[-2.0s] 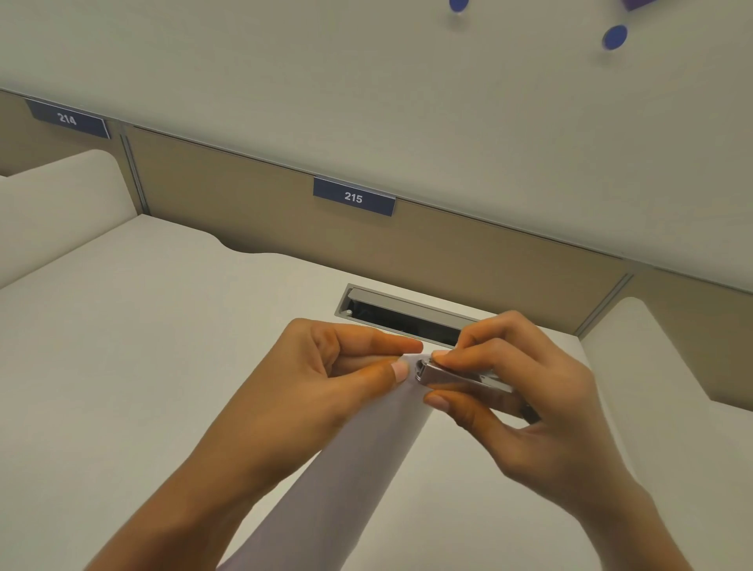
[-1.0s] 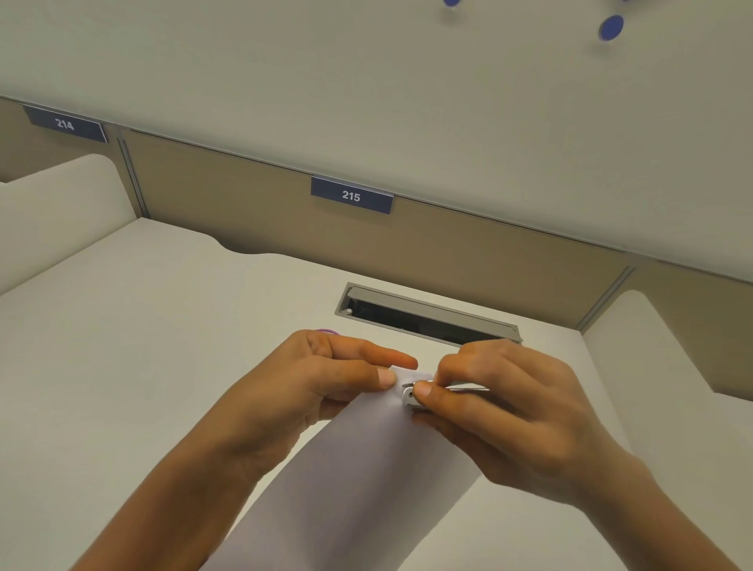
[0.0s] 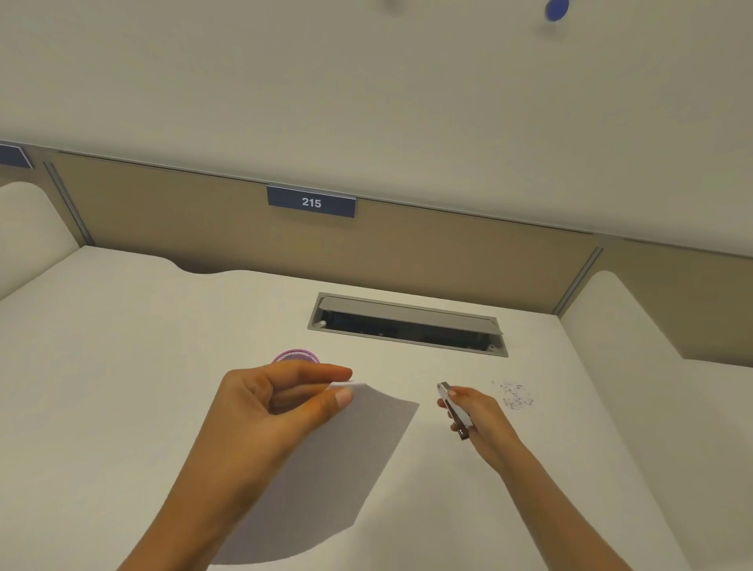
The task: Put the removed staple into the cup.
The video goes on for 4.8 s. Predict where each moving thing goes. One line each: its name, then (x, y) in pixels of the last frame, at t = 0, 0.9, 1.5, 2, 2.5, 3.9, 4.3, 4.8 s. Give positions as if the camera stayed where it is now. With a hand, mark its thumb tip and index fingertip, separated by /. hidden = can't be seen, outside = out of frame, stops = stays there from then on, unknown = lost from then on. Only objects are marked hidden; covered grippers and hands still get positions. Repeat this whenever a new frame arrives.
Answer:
printed white paper sheets: (324, 471) (344, 398) (354, 437) (344, 494) (349, 539) outside (348, 568) (339, 505)
small silver stapler: (454, 411) (413, 374) (425, 380) (436, 385) stops
left hand: (347, 392)/(349, 373) (359, 368)/(357, 344) (384, 381)/(376, 344) (376, 405)/(372, 382) (378, 429)/(360, 425) (370, 487)/(371, 459) (377, 427)/(365, 390) (364, 388)/(381, 380)
right hand: (448, 391)/(444, 395) (406, 361)/(408, 353) (384, 362)/(377, 361) (400, 386)/(389, 376) (381, 416)/(385, 412) (384, 469)/(382, 462) (385, 424)/(389, 412) (359, 385)/(379, 376)

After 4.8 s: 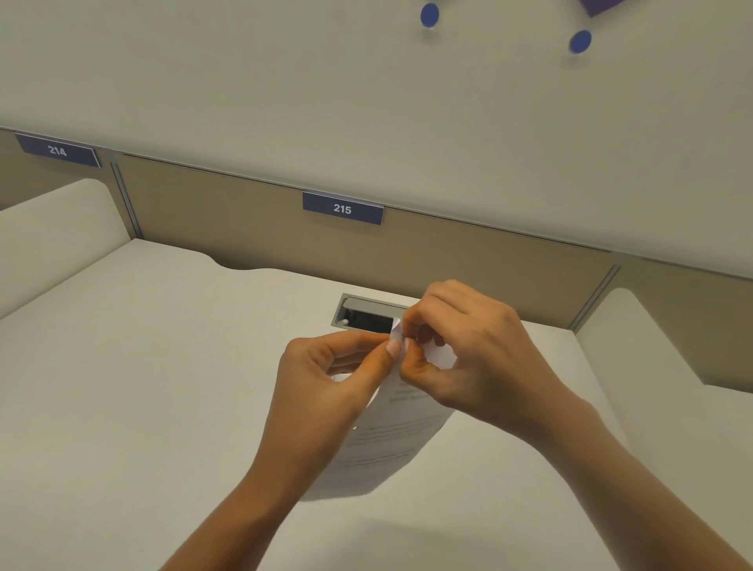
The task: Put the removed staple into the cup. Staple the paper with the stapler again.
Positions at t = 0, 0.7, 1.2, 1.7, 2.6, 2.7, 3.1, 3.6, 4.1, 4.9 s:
printed white paper sheets: (376, 436) (372, 459) (341, 439) (341, 445) (300, 443) (295, 442) (292, 435) (299, 424) (362, 427) (448, 381)
left hand: (401, 344)/(415, 340) (389, 366)/(387, 363) (352, 355)/(362, 351) (361, 368)/(361, 355) (291, 402)/(291, 390) (284, 406)/(286, 396) (284, 402)/(284, 394) (312, 371)/(318, 366) (371, 376)/(378, 369) (398, 350)/(410, 336)
right hand: (397, 343)/(411, 340) (374, 369)/(395, 381) (363, 354)/(366, 356) (358, 358)/(365, 372) (341, 340)/(344, 346) (337, 345)/(341, 348) (332, 344)/(335, 345) (303, 373)/(297, 365) (379, 343)/(371, 361) (491, 391)/(486, 373)

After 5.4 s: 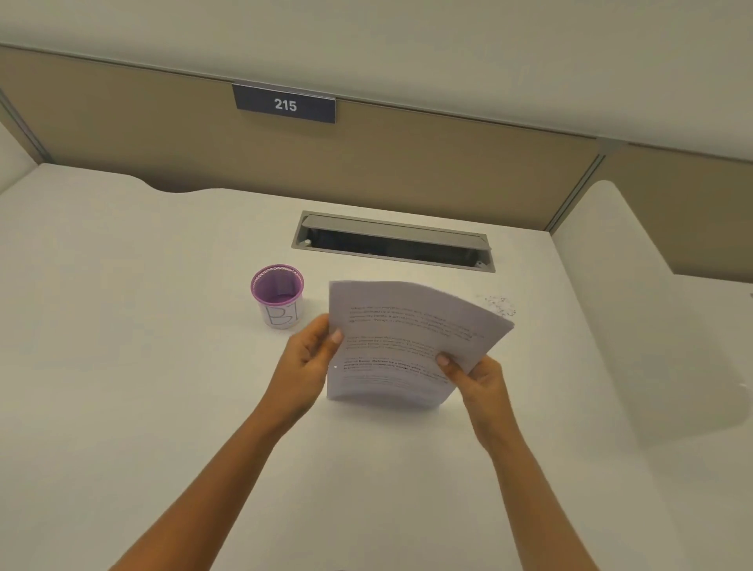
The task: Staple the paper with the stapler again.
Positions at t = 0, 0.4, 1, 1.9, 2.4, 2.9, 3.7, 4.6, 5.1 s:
printed white paper sheets: (400, 341) (394, 322) (362, 296) (400, 365) (408, 344) (422, 338) (372, 394) (331, 369) (340, 366)
small silver stapler: (416, 292) (416, 292) (416, 292) (416, 292) (416, 292) (416, 292) (416, 292) (405, 292) (449, 253)
left hand: (341, 329)/(363, 309) (326, 309)/(342, 288) (304, 337)/(307, 314) (312, 360)/(322, 345) (310, 340)/(315, 332) (297, 340)/(304, 337) (281, 325)/(282, 328) (294, 310)/(294, 316) (318, 298)/(319, 304)
right hand: (440, 356)/(436, 340) (448, 352)/(444, 336) (447, 349)/(444, 329) (473, 379)/(467, 365) (480, 376)/(473, 362) (485, 387)/(480, 369) (418, 461)/(415, 457) (408, 299)/(417, 287) (445, 259)/(442, 252)

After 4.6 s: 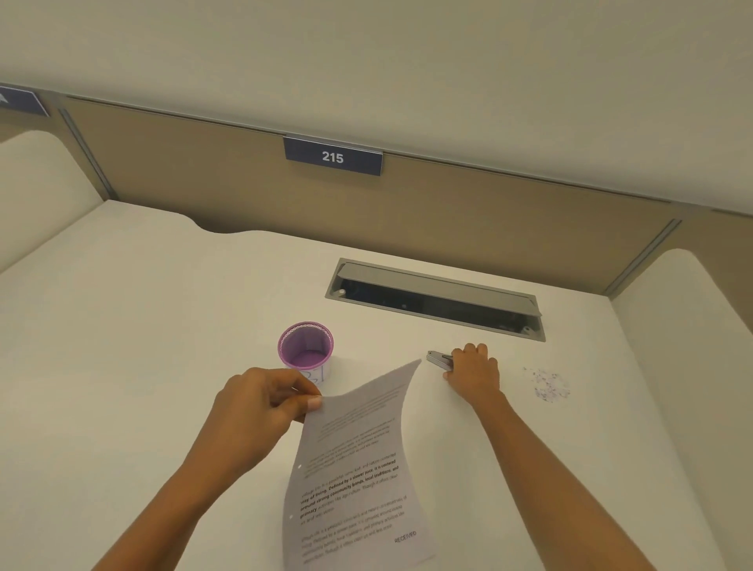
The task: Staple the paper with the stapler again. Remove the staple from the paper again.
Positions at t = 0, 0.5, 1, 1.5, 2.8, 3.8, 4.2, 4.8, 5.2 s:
printed white paper sheets: (353, 477) (365, 482) (406, 510) (406, 540) (402, 563) (403, 486) (370, 464) (349, 414) (364, 411)
small silver stapler: (442, 361) (502, 346) (508, 480) (528, 534) (497, 498) (642, 347) (509, 357) (458, 354) (468, 368)
left hand: (318, 397)/(318, 405) (346, 391)/(346, 398) (402, 394)/(412, 407) (425, 413)/(431, 424) (429, 413)/(431, 431) (391, 370)/(392, 377) (367, 352)/(367, 362) (339, 321)/(343, 332) (353, 316)/(356, 328)
right hand: (445, 368)/(455, 353) (496, 347)/(490, 334) (455, 452)/(458, 392) (470, 486)/(474, 408) (458, 467)/(462, 433) (631, 333)/(596, 319) (496, 355)/(504, 356) (458, 361)/(471, 355) (470, 305)/(476, 305)

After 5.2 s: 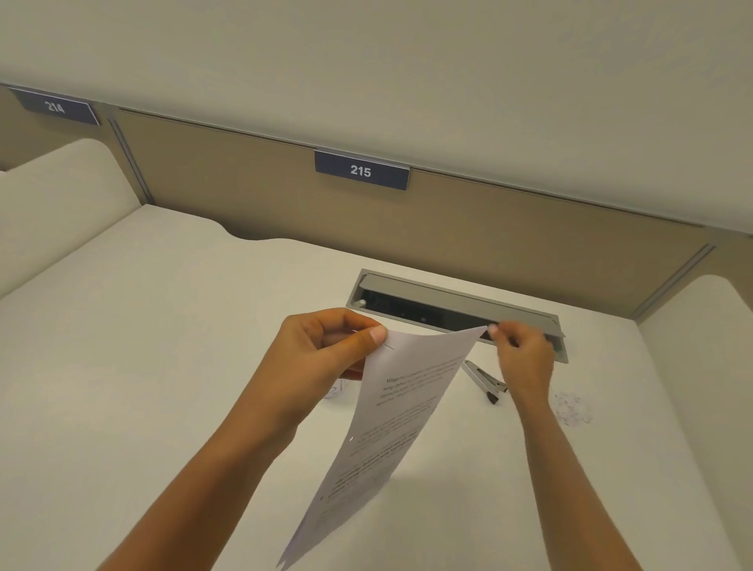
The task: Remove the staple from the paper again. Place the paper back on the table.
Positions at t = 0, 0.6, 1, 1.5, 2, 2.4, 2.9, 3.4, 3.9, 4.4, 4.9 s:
printed white paper sheets: (386, 424) (434, 429) (456, 439) (440, 425) (434, 450) (420, 462) (415, 411) (357, 367) (312, 412) (285, 465) (282, 484)
left hand: (385, 329)/(386, 341) (479, 361)/(491, 373) (508, 411)/(553, 419) (485, 439)/(534, 402) (463, 468)/(502, 429) (463, 504)/(489, 441) (378, 435)/(388, 398) (246, 340)/(271, 326) (204, 397)/(212, 393) (175, 452)/(188, 441) (167, 453)/(191, 441)
right hand: (493, 322)/(500, 323) (499, 389)/(500, 358) (543, 431)/(546, 412) (615, 440)/(540, 391) (597, 458)/(504, 405) (575, 468)/(497, 414) (427, 471)/(390, 394) (386, 412)/(393, 377) (327, 441)/(325, 425) (289, 474)/(289, 465) (288, 488)/(294, 490)

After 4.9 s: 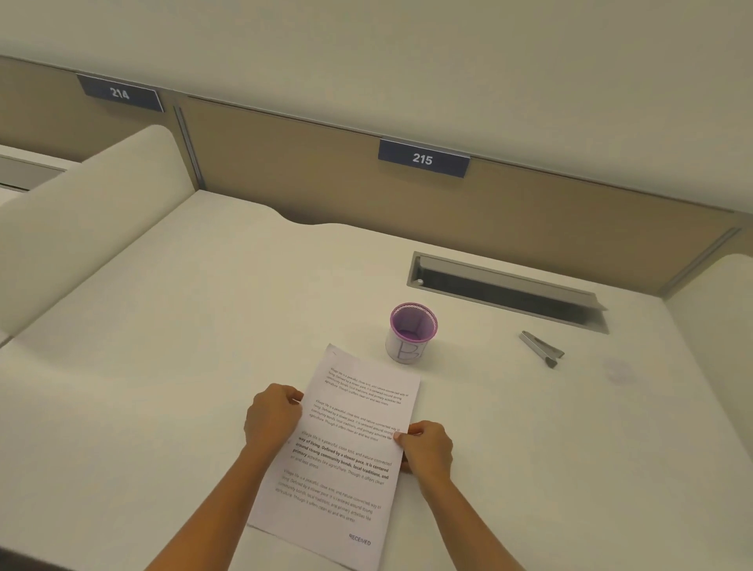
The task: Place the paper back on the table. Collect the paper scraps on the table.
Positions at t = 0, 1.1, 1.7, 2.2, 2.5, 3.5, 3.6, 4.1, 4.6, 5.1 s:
printed white paper sheets: (345, 450) (294, 430) stops
left hand: (288, 408)/(302, 399) (545, 456)/(532, 444) (628, 413)/(586, 390) (629, 393)/(594, 364) (641, 397)/(594, 345) (638, 391)/(601, 338) (637, 391)/(604, 338) (638, 405)/(615, 355) (611, 400)/(599, 367) (611, 383)/(604, 379)
right hand: (395, 437)/(400, 438) (615, 456)/(620, 437) (649, 403)/(665, 395) (628, 386)/(641, 369) (639, 378)/(658, 363) (628, 374)/(624, 350) (625, 372)/(619, 348) (634, 378)/(616, 357) (630, 392)/(634, 373) (625, 387)/(623, 388)

